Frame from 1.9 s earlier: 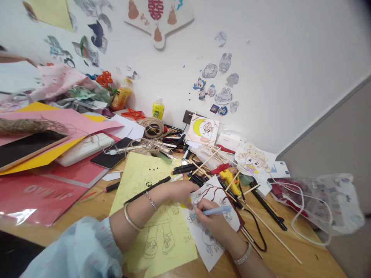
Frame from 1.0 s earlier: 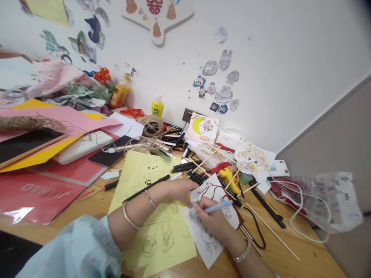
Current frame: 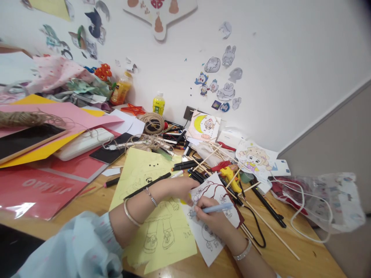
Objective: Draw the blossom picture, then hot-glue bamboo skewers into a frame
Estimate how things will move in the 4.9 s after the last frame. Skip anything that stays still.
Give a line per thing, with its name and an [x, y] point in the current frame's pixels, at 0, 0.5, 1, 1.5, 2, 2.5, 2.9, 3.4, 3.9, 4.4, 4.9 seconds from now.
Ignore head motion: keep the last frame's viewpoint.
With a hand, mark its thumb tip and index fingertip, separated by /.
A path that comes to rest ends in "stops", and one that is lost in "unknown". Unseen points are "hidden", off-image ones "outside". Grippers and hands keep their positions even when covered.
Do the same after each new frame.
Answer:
blossom branch drawing: [209, 222] [209, 219] [202, 192] [202, 185] [207, 176] [207, 173] [209, 172] [209, 176] [207, 204] [205, 209] [206, 209]
light blue pen: [216, 208] [222, 204] [243, 200] [233, 196] [235, 192] [234, 192] [237, 193] [240, 195] [230, 196] [228, 207] [219, 205]
left hand: [189, 204]/[195, 196] [189, 201]/[195, 196] [186, 173]/[191, 171] [192, 162]/[190, 157] [192, 168]/[189, 152] [191, 163]/[188, 153] [191, 162]/[188, 152] [192, 168]/[193, 154] [188, 184]/[198, 181] [192, 183]/[198, 182] unknown
right hand: [195, 206]/[200, 216] [199, 198]/[201, 206] [230, 179]/[228, 174] [224, 179]/[226, 176] [230, 178]/[232, 173] [229, 178]/[230, 173] [232, 177]/[232, 172] [233, 179]/[233, 175] [228, 182]/[224, 175] [203, 197]/[205, 200] [200, 199]/[208, 208]

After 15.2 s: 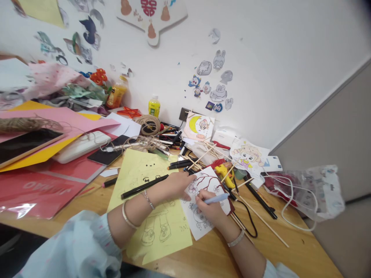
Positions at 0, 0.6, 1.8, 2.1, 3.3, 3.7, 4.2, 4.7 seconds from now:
blossom branch drawing: [204, 204] [204, 204] [196, 191] [199, 191] [203, 183] [203, 181] [196, 205] [189, 195]
light blue pen: [214, 199] [214, 200] [238, 188] [237, 190] [240, 189] [247, 186] [237, 188] [227, 195]
left hand: [189, 200]/[195, 180] [189, 199]/[195, 180] [180, 170]/[184, 174] [183, 164]/[186, 166] [194, 174]/[193, 164] [192, 170]/[191, 164] [190, 163]/[195, 175] [183, 171]/[187, 171]
right hand: [197, 198]/[202, 206] [195, 199]/[201, 207] [228, 172]/[228, 171] [223, 174]/[218, 172] [226, 172]/[224, 169] [228, 171]/[225, 169] [215, 180]/[214, 181] [217, 180]/[212, 180]

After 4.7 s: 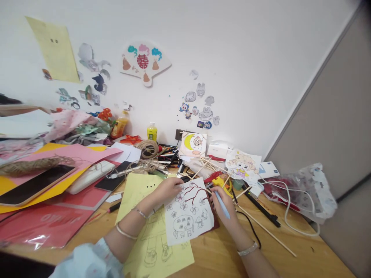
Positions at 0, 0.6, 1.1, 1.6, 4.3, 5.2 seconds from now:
blossom branch drawing: [189, 211] [183, 214] [181, 213] [181, 213] [185, 209] [168, 217]
light blue pen: [222, 205] [237, 197] [248, 208] stops
cartoon girl drawing: [242, 164] [242, 164] [242, 164] [242, 164] [249, 148] [222, 239]
left hand: [181, 187]/[185, 187] [163, 218]/[168, 193] [155, 206]/[155, 192] [150, 198]/[149, 189] [166, 200]/[172, 188] [184, 254]/[191, 226]
right hand: [213, 192]/[209, 193] [237, 187]/[231, 180] [255, 199]/[243, 191] [204, 245]/[192, 230] [260, 146]/[258, 149] [239, 221]/[238, 209]

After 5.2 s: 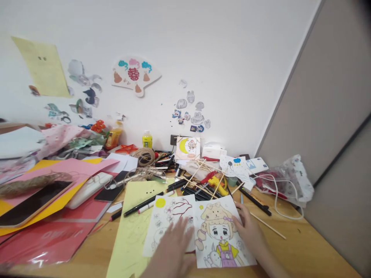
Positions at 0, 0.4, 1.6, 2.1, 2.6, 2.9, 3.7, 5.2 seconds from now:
blossom branch drawing: [169, 221] hidden hidden [171, 212] [172, 238] [172, 238] [172, 238] hidden
cartoon girl drawing: [220, 234] [218, 221] [218, 221] [218, 221] [218, 221] [215, 230] [218, 223] hidden
rain cloud and waves drawing: [235, 166] [237, 167] [255, 151] [239, 185] [170, 206] [129, 216] [125, 218] [172, 227]
right hand: [235, 216]/[234, 205] [247, 171]/[246, 169] [266, 149]/[262, 139] [239, 179]/[234, 168] [213, 203]/[207, 189] [216, 217]/[210, 206] [223, 222]/[217, 215] [190, 217]/[196, 201]

